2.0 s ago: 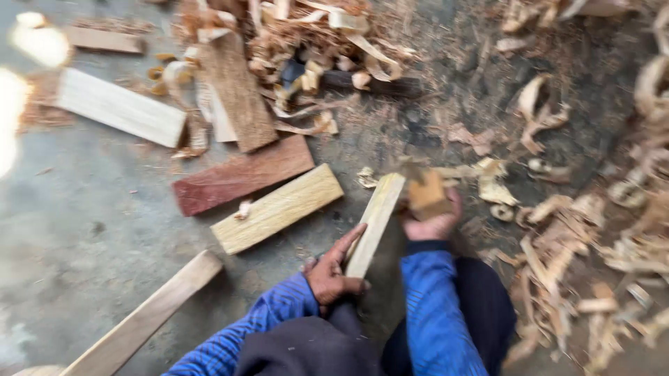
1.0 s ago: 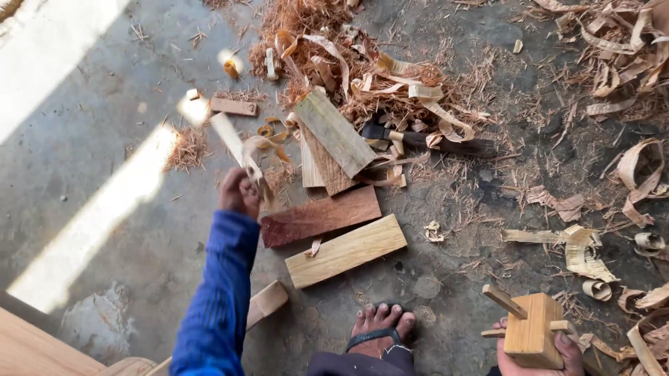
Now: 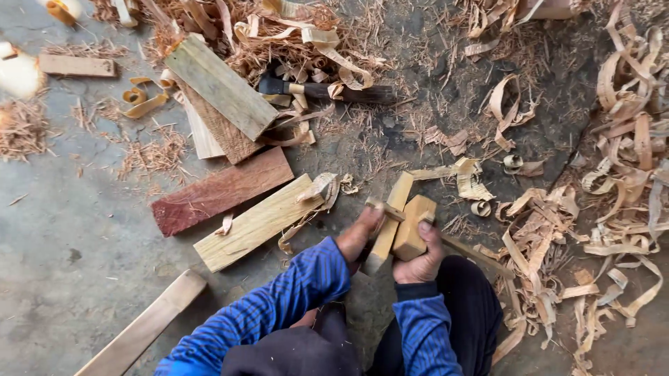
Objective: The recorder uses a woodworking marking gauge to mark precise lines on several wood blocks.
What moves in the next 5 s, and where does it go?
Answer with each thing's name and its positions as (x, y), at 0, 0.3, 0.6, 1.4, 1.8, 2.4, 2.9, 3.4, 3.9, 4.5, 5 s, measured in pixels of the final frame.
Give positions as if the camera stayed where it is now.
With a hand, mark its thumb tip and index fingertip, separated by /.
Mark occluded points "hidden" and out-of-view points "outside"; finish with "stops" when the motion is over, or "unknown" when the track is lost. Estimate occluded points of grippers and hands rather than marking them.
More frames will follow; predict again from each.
wooden marking gauge: (414, 227) (421, 227) (420, 240) (410, 263) (410, 262) (415, 248) (422, 220) (423, 203) (381, 238) (482, 186) (461, 239)
pale wood block: (389, 221) (396, 224) (399, 218) (401, 214) (396, 215) (401, 224) (393, 229) (392, 231) (351, 244) (432, 254) (414, 229)
left hand: (385, 218)/(386, 206) (383, 217)/(393, 213) (391, 214)/(403, 216) (392, 204)/(406, 218) (389, 211)/(413, 227) (390, 226)/(402, 233) (385, 222)/(399, 237) (384, 230)/(390, 232) (364, 278)/(362, 221) (384, 308)/(398, 211) (407, 268)/(415, 199)
right hand: (430, 229)/(425, 208) (434, 225)/(427, 207) (437, 239)/(428, 219) (426, 264)/(421, 238) (432, 261)/(422, 246) (432, 249)/(426, 230) (434, 221)/(429, 210) (438, 198)/(428, 187) (394, 238)/(394, 213) (489, 197)/(472, 178) (490, 251)/(480, 216)

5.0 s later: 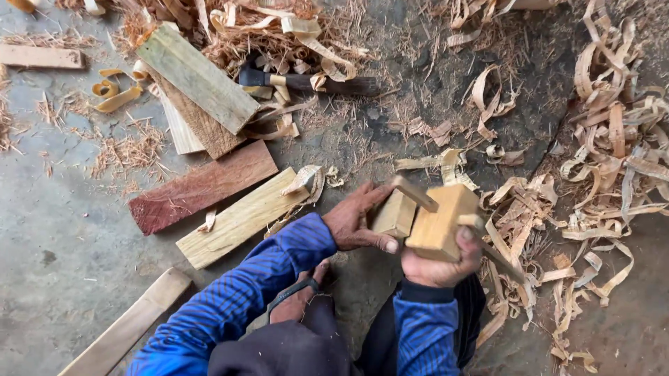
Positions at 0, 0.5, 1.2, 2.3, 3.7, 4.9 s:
wooden marking gauge: (442, 221) (397, 237) (421, 194) (389, 226) (370, 209) (420, 157)
pale wood block: (395, 214) (378, 206) (380, 213) (365, 205) (355, 197) (364, 225)
left hand: (390, 253)/(396, 183) (385, 236)/(384, 189) (387, 241)/(389, 197) (363, 247)/(352, 207) (354, 244)/(355, 199) (338, 299)/(342, 211)
right hand: (470, 232)/(460, 198) (420, 238)/(416, 211) (444, 201)/(434, 185) (407, 224)/(395, 207) (383, 206)/(369, 191) (439, 160)/(430, 144)

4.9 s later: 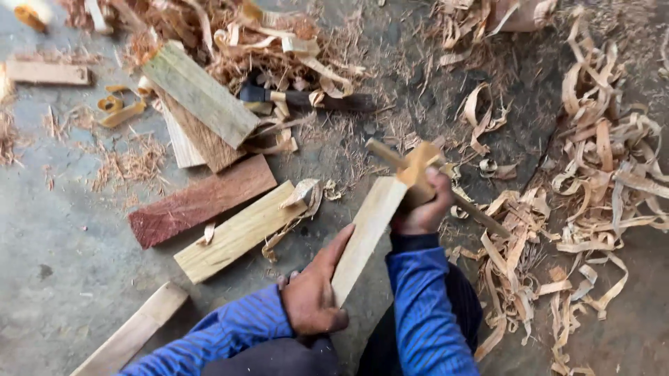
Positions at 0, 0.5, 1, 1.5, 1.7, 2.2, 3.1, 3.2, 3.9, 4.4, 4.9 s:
wooden marking gauge: (419, 173) (418, 192) (399, 193) (388, 192) (395, 171) (400, 156) (363, 248) (359, 247) (384, 244) (544, 211) (516, 243)
pale wood block: (368, 238) (378, 196) (368, 181) (358, 163) (354, 167) (352, 176) (330, 259) (324, 262) (190, 191) (146, 251) (146, 251)
claw hammer with dark handle: (305, 99) (305, 99) (305, 99) (305, 99) (305, 99) (305, 99) (305, 99) (305, 99) (305, 99) (323, 120) (318, 113)
left hand: (344, 311)/(346, 225) (387, 239)/(378, 164) (385, 216)/(379, 158) (384, 207)/(376, 155) (378, 202)/(375, 152) (370, 217)/(369, 172) (335, 305)/(323, 251) (328, 306)/(318, 252) (282, 227)/(258, 189) (302, 133)/(301, 112) (298, 118)/(289, 101)
right hand: (437, 176)/(428, 161) (444, 205)/(435, 183) (419, 200)/(413, 173) (413, 198)/(408, 170) (414, 186)/(407, 161) (425, 170)/(420, 156) (379, 243)/(365, 228) (375, 236)/(358, 223) (421, 234)/(393, 212) (557, 207)/(554, 181) (513, 241)/(514, 246)

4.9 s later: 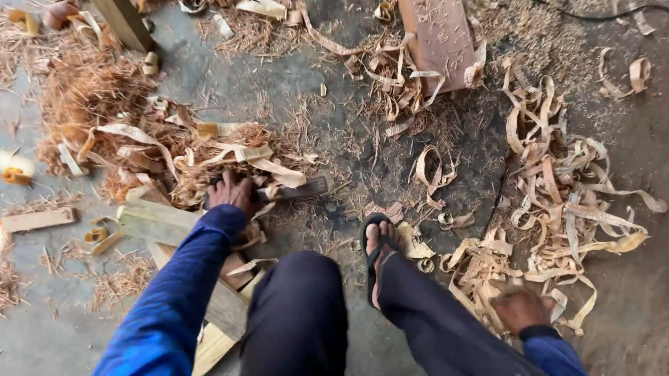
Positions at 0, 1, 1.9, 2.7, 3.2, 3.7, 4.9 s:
wooden marking gauge: (491, 303) (444, 177) outside outside stops
greenish wood block: (159, 222) (159, 222) (159, 222) (159, 222) (95, 250) (89, 239) (58, 256)
pale wood block: (227, 308) (227, 308) (227, 308) (227, 308) (227, 308) (227, 308) (189, 308)
dark red wood block: (234, 272) (234, 272) (234, 272) (234, 272) (234, 272) (234, 272) (152, 319)
brown wood block: (167, 254) (167, 254) (167, 254) (167, 254) (58, 245) (17, 261) (62, 148)
whitish wood block: (157, 256) (157, 256) (157, 256) (66, 294) (36, 269) outside (0, 315)
claw hammer with dark handle: (277, 191) (325, 175) (252, 194) (230, 156) (263, 194) stops
left hand: (257, 200)/(248, 184) (302, 176)/(297, 141) outside (118, 292)/(66, 293) (105, 282)/(61, 280) (18, 296)/outside (101, 356)/(95, 334)
right hand: (493, 298)/(497, 301) (452, 181)/(448, 173) (165, 271)/(144, 237) (246, 157)/(231, 133) (139, 285)/(108, 220) (102, 266)/(93, 226) (181, 281)/(125, 299)

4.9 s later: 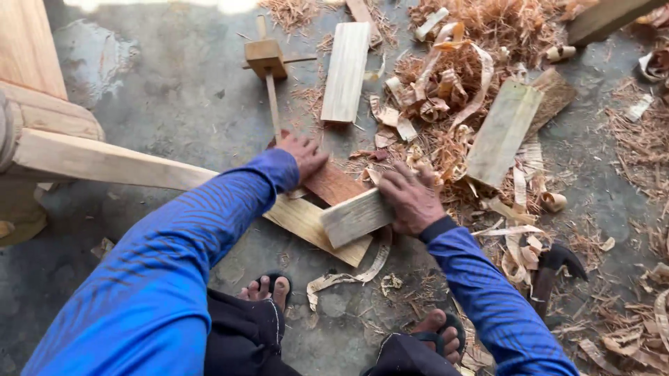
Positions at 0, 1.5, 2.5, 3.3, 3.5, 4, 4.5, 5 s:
wooden marking gauge: (266, 59) (266, 59) (266, 59) (266, 59) (266, 59) (316, 85) (359, 134) (346, 196)
pale wood block: (358, 217) (585, 79) stops
dark red wood block: (329, 181) (357, 118) (490, 96) stops
yellow wood block: (314, 227) (433, 221) (618, 89) stops
brown wood block: (548, 99) hidden hidden (341, 244) (329, 267) (350, 276) (343, 253) (331, 215)
left hand: (310, 164)/(326, 151) (355, 135)/(342, 152) (436, 167)/(433, 140) (346, 231)/(367, 215) (332, 247)/(345, 248) (340, 276)/(354, 255) (332, 247)/(343, 226) (319, 206)/(321, 189)
right hand: (400, 216)/(381, 179) (477, 293)/(457, 269) unknown

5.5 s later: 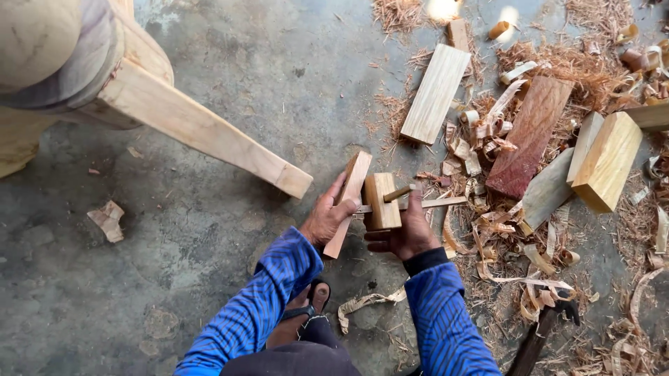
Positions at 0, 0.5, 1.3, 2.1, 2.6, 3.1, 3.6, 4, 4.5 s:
wooden marking gauge: (383, 202) (402, 202) (382, 224) (370, 232) (370, 211) (358, 227) (370, 183) (403, 168) (451, 153)
brown wood block: (347, 204) (362, 201) (367, 202) (367, 195) (367, 195) (359, 198) (357, 205) (382, 196) (391, 188)
left hand: (356, 203)/(347, 171) (322, 191)/(358, 182) (356, 195)/(360, 182) (352, 195)/(362, 181) (350, 194)/(363, 182) (344, 195)/(360, 185) (367, 214)/(365, 186) (386, 263)/(364, 184) (388, 257)/(366, 166)
right hand: (418, 188)/(372, 205) (420, 202)/(400, 181) (411, 207)/(392, 197) (392, 225)/(380, 204) (390, 210)/(378, 191) (379, 212)/(371, 193) (388, 175)/(379, 164) (426, 172)/(414, 158) (486, 142)/(468, 114)

